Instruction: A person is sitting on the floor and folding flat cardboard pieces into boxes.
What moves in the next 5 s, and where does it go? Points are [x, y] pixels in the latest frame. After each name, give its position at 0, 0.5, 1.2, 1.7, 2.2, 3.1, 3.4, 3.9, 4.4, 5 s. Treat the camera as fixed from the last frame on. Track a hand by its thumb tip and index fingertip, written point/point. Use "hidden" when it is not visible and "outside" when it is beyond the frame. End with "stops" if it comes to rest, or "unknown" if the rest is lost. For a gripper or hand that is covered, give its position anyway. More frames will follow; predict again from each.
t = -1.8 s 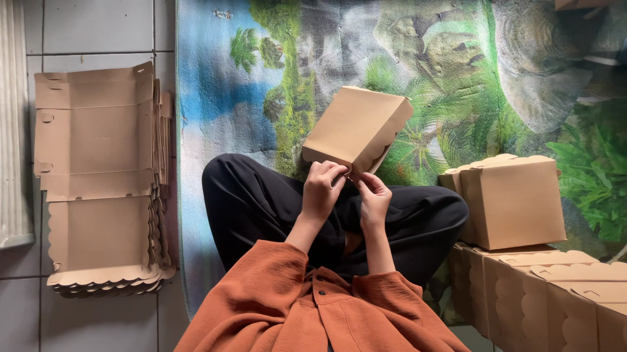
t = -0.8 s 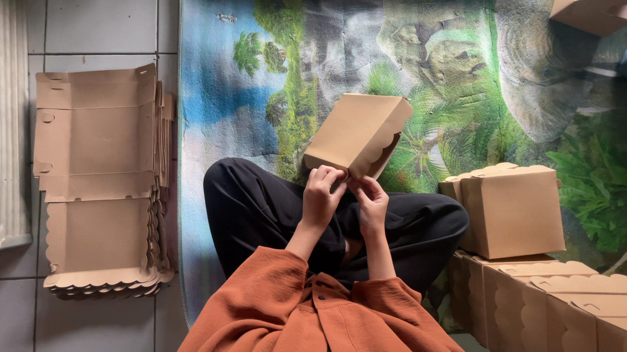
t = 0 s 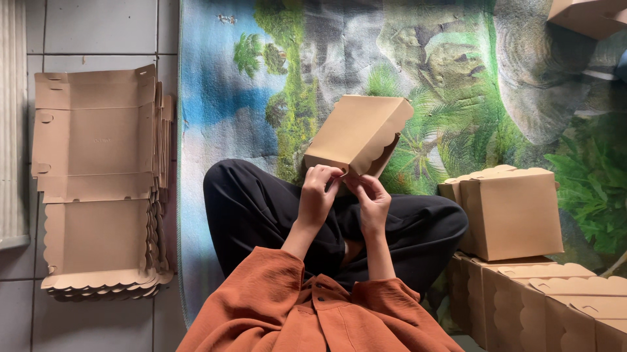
brown cardboard box with scalloped lid: [359, 139] [358, 138] [357, 138] [357, 139] [354, 139] [351, 139] [348, 141] [344, 141] [349, 146] [328, 133]
left hand: [342, 178]/[342, 174] [343, 177]/[343, 174] [342, 178]/[343, 176] [342, 181]/[342, 177] [340, 177]/[338, 177] [332, 178]/[332, 178] [334, 175]/[331, 174] [333, 176]/[328, 173] [314, 160]/[313, 150] [344, 180]/[331, 165]
right hand: [352, 184]/[356, 174] [354, 184]/[357, 178] [353, 184]/[357, 178] [352, 182]/[355, 180] [347, 184]/[348, 183] [346, 179]/[347, 174] [339, 184]/[339, 181] [390, 182]/[389, 173] [399, 158]/[394, 158] [347, 166]/[353, 163]

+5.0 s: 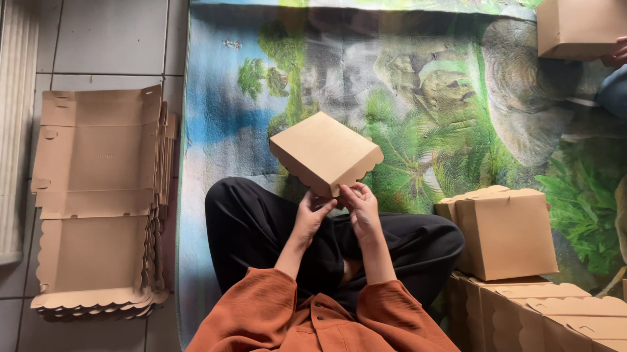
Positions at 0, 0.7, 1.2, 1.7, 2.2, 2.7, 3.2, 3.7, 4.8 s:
brown cardboard box with scalloped lid: [326, 155] [330, 167] stops
left hand: [341, 201]/[329, 187] [339, 200]/[339, 197] [342, 196]/[340, 199] [344, 198]/[341, 201] [344, 202]/[340, 205] [346, 201]/[342, 204] [347, 202]/[345, 204] [349, 203]/[346, 206] [346, 194]/[342, 182]
right hand: [344, 188]/[350, 185] [349, 201]/[350, 194] [353, 197]/[352, 194] [352, 198]/[354, 196] [352, 201]/[354, 199] [354, 198]/[354, 196] [354, 196]/[354, 197] [358, 199]/[357, 197] [353, 200]/[352, 197]

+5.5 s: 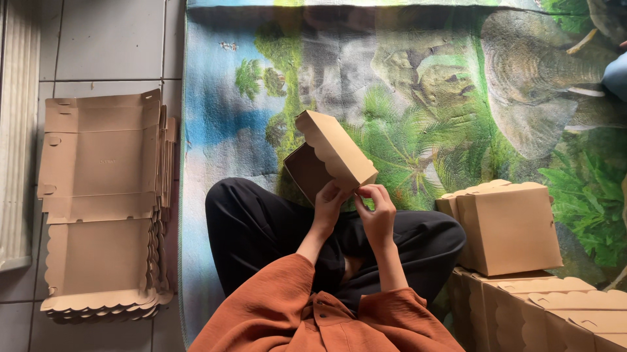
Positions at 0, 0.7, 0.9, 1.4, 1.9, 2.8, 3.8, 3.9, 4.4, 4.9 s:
brown cardboard box with scalloped lid: [329, 157] [328, 158] [329, 158] [330, 157] [330, 155] [333, 155] [337, 144] [336, 144] [335, 146] [332, 150]
left hand: [346, 188]/[348, 178] [340, 190]/[343, 182] [339, 192]/[344, 185] [341, 191]/[340, 187] [338, 191]/[338, 191] [317, 186]/[293, 181] [312, 163]/[297, 158] [311, 164]/[296, 159] [313, 170]/[296, 164] [317, 179]/[301, 174]
right hand: [356, 194]/[358, 191] [351, 195]/[352, 195] [350, 196]/[351, 196] [349, 209]/[342, 197] [356, 209]/[350, 193] [343, 194]/[337, 197] [374, 174]/[379, 170] [357, 180]/[388, 159] [357, 185]/[362, 163] [358, 186]/[364, 164]

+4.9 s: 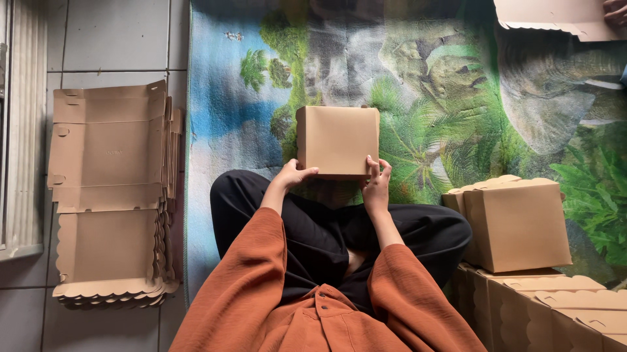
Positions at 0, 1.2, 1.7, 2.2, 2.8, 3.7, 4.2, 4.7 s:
left hand: [322, 173]/[306, 168] [316, 167]/[290, 149] [316, 171]/[292, 149] [318, 164]/[285, 142] [344, 180]/[333, 178] [347, 186]/[342, 181] [352, 188]/[342, 185] [283, 128]/[279, 133]
right hand: [363, 180]/[370, 158] [358, 176]/[365, 165] [359, 172]/[363, 171] [363, 171]/[366, 169] [347, 182]/[348, 181] [352, 179]/[353, 175] stops

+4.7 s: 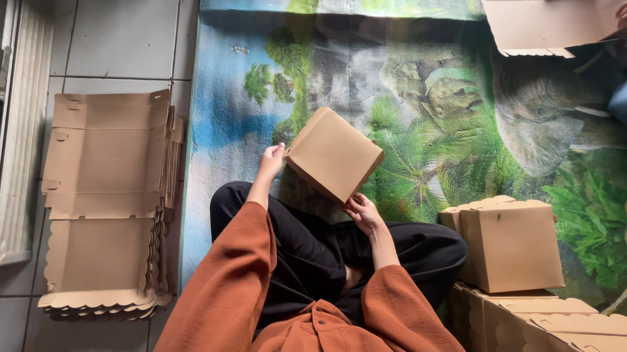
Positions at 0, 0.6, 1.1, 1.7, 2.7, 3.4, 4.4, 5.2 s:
brown cardboard box with scalloped lid: [334, 155] [342, 153] [336, 156] [334, 158] [334, 159] [347, 159] stops
left hand: [285, 143]/[281, 148] [298, 153]/[301, 155] [290, 160]/[294, 161] [290, 166]/[291, 170] [290, 169]/[290, 172] [312, 175]/[302, 168] [313, 192]/[308, 171] [310, 190]/[309, 174]
right hand: [347, 197]/[349, 192] [363, 194]/[365, 189] [361, 192]/[363, 189] [359, 193]/[362, 191] [360, 191]/[362, 190] [382, 189]/[389, 178] [372, 198]/[379, 181] [377, 200]/[380, 184]

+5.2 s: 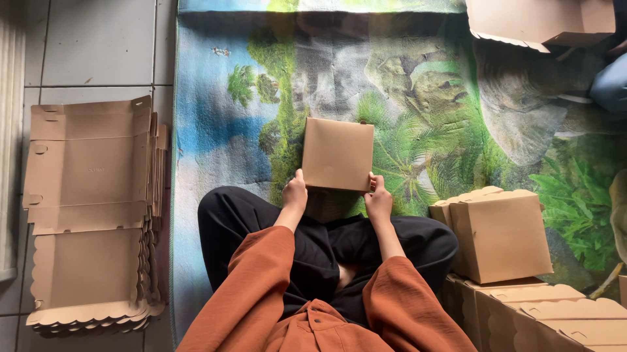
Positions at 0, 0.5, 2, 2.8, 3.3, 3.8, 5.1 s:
brown cardboard box with scalloped lid: [337, 154] [335, 155] [340, 159] [449, 154] [529, 228] [533, 245] [533, 243]
left hand: [300, 188]/[299, 172] [288, 185]/[291, 169] [300, 190]/[302, 177] [297, 178]/[284, 171] [299, 184]/[293, 174] [300, 187]/[298, 177] [303, 187]/[307, 181]
right hand: [367, 195]/[369, 178] [361, 199]/[373, 173] [369, 185]/[374, 185] [457, 201]/[443, 199] [510, 263]/[491, 261] [521, 288]/[487, 280] [466, 241]/[460, 238]

